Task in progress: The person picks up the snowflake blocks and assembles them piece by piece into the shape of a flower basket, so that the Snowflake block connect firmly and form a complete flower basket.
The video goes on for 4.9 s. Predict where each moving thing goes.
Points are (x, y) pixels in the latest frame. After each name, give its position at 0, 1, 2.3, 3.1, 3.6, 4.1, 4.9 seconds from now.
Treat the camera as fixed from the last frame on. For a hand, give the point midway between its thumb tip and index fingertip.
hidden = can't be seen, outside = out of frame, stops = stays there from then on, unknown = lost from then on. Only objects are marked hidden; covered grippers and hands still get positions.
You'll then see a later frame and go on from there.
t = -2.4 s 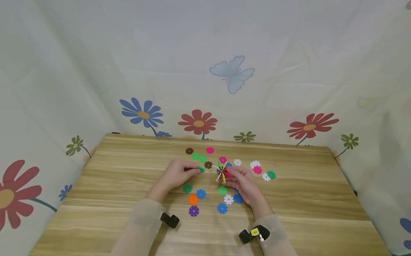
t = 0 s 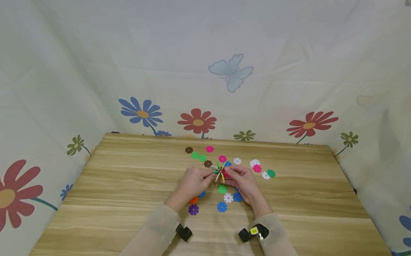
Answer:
teal snowflake block: hidden hidden (188, 182) (207, 165) (210, 167) stops
left hand: (211, 172) (210, 171) (185, 181) (200, 163) (204, 165) stops

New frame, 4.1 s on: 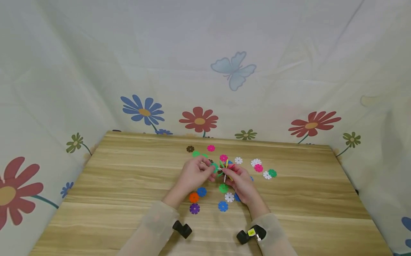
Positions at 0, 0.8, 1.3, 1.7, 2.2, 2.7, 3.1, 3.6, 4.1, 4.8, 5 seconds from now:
teal snowflake block: (215, 168) (214, 168) (214, 170) (214, 170) (215, 169) (221, 161) stops
blue snowflake block: (202, 191) (202, 191) (202, 191) (202, 191) (202, 191) (202, 191) (202, 191) (202, 181) (207, 168) (213, 169) (214, 171)
orange snowflake block: (194, 197) (194, 197) (194, 197) (194, 197) (194, 197) (194, 197) (194, 197) (198, 189) stops
left hand: (207, 166) (207, 165) (208, 167) (209, 168) (209, 164) (200, 177) (199, 188) (198, 181) (201, 165) (206, 166) (207, 168)

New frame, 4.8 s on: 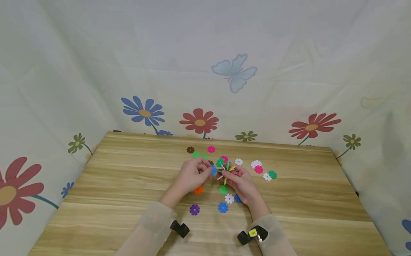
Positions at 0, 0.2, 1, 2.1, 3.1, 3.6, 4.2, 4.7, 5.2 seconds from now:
teal snowflake block: (220, 163) (219, 164) (219, 165) (219, 165) (228, 163) stops
blue snowflake block: (213, 171) (214, 172) (214, 174) (213, 171) (220, 165) stops
orange snowflake block: (198, 190) (198, 190) (198, 190) (198, 190) (198, 190) (199, 189) (200, 178) (205, 176) (211, 168)
left hand: (206, 168) (207, 169) (208, 171) (208, 166) (197, 176) (195, 187) (194, 177) (203, 170) (206, 166)

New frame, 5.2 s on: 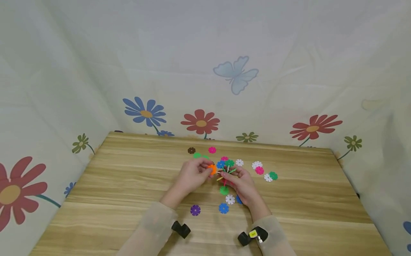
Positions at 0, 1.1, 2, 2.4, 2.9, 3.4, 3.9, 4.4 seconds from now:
teal snowflake block: (230, 164) (229, 166) (229, 165) (231, 166) (237, 163) stops
blue snowflake block: (221, 165) (221, 167) (219, 165) (222, 165) (229, 160) stops
orange snowflake block: (213, 169) (216, 176) (215, 172) (215, 170) (220, 164) stops
purple snowflake block: (195, 210) (195, 210) (195, 210) (195, 210) (195, 210) (196, 210) (203, 191) (214, 169)
left hand: (207, 167) (211, 172) (210, 166) (210, 166) (201, 183) (193, 208) (198, 189) (208, 166)

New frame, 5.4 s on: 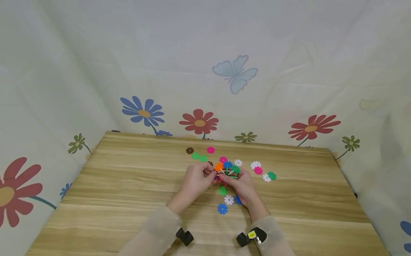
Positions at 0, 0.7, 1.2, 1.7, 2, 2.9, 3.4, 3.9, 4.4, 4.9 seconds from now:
multicolored snowflake block assembly: (226, 172) (228, 172) (234, 169) (237, 167) (237, 167) (231, 168) stops
teal snowflake block: (236, 169) (239, 174) (245, 172) (248, 171) (248, 170) (242, 172) stops
blue snowflake block: (228, 165) (232, 167) (241, 164) (244, 163) (245, 162) (239, 163) stops
orange snowflake block: (219, 167) (224, 164) (234, 159) (238, 158) (238, 157) (232, 158) stops
purple snowflake block: (216, 176) (218, 170) (226, 160) (230, 159) (231, 159) (223, 160) stops
light green snowflake block: (223, 191) (223, 191) (223, 191) (224, 190) (220, 190) (216, 168) stops
left hand: (210, 173) (212, 166) (213, 173) (219, 189) (216, 189) (209, 168) (211, 171) (208, 173) stops
right hand: (215, 170) (218, 170) (225, 165) (229, 163) (231, 162) (224, 164) stops

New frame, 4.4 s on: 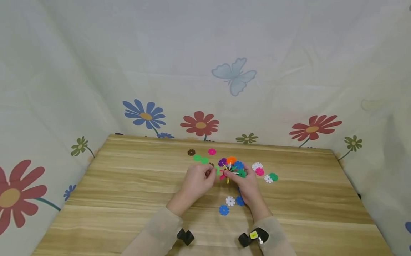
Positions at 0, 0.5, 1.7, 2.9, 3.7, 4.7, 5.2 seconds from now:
orange snowflake block: (231, 161) (232, 160) (229, 163) (236, 156) (240, 157) (241, 163) (239, 161)
purple snowflake block: (222, 162) (223, 162) (221, 166) (228, 155) (233, 153) (234, 156) (231, 156)
light green snowflake block: (218, 171) (217, 171) (218, 174) (222, 160) (226, 155) (225, 158) (222, 158)
brown snowflake block: (211, 165) (211, 165) (211, 165) (210, 173) (216, 173) (220, 170) (219, 169)

